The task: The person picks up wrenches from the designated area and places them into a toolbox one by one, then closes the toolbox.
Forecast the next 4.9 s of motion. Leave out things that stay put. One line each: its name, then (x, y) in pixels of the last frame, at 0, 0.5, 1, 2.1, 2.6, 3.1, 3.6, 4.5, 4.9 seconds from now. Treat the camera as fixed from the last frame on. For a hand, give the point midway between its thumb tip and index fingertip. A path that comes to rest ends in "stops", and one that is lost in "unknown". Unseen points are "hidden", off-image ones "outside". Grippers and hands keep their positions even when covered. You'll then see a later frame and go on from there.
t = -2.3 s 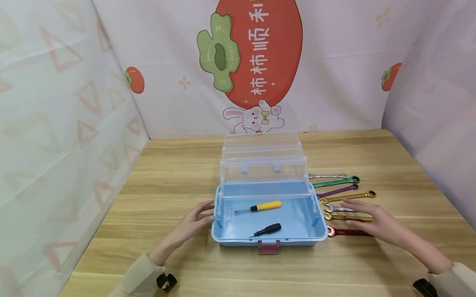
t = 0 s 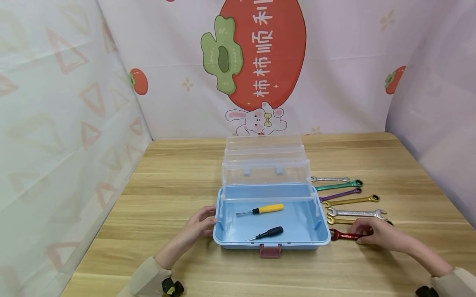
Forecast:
red combination wrench: (360, 237) (359, 236) (358, 226) (351, 196) (332, 182) (315, 179) (295, 176) (274, 179) (268, 181)
right hand: (356, 240) (357, 239) (360, 230) (351, 200) (330, 187) (312, 182) (292, 179) (270, 183) (265, 185)

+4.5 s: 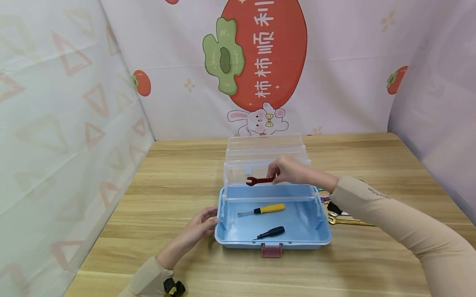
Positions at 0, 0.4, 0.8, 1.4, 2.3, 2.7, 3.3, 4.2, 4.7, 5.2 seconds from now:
right hand: (271, 183) (266, 184) (265, 187) (265, 185) (265, 182) (266, 182) (265, 181) (273, 182) (290, 183) (311, 186)

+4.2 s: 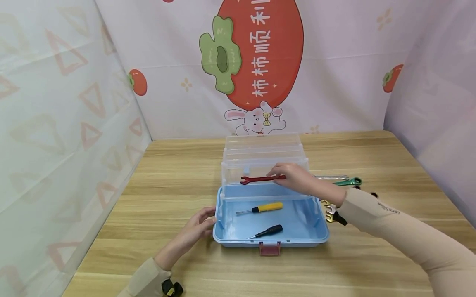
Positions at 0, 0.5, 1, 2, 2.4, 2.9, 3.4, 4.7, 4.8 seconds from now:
gold combination wrench: (329, 219) (329, 219) (329, 219) (329, 219) (329, 219) (329, 219) (347, 219) stops
right hand: (271, 181) (287, 181) (308, 184) (340, 204) (342, 211) (345, 219) stops

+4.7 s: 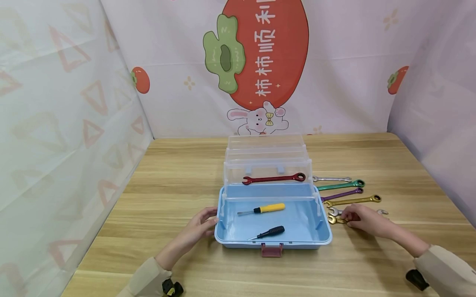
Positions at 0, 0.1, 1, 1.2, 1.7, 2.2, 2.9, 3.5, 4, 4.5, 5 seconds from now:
gold combination wrench: (350, 221) (350, 221) (352, 223) (352, 224) (352, 224) (356, 217) (354, 206) (348, 191) (332, 182) (313, 175) (297, 175)
right hand: (346, 223) (346, 223) (347, 226) (347, 226) (348, 225) (350, 220) (353, 209) (344, 194) (326, 184) (306, 180) (290, 178)

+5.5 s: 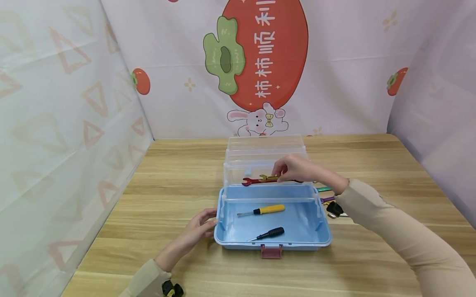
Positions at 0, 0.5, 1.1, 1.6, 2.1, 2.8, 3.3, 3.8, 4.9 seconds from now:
gold combination wrench: (282, 177) (267, 182) (258, 186) (257, 186) (257, 187) (257, 186) (258, 187) (260, 187) (263, 186)
right hand: (275, 180) (262, 185) (252, 188) (251, 190) (250, 189) (249, 188) (249, 188) (252, 188) (282, 187)

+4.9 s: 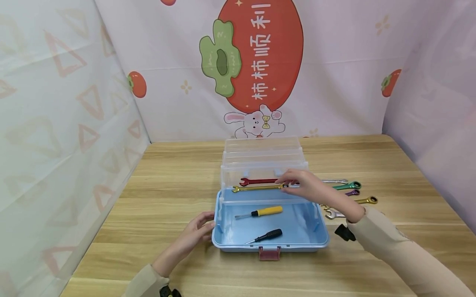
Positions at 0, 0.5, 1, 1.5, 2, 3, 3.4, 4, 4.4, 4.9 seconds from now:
large silver open-end wrench: (341, 214) (341, 214) (341, 214) (341, 214) (341, 214) (350, 214) stops
right hand: (279, 189) (300, 189) (320, 193) (335, 203) (338, 214) (344, 218) (345, 216) (344, 216) (346, 218) (349, 222)

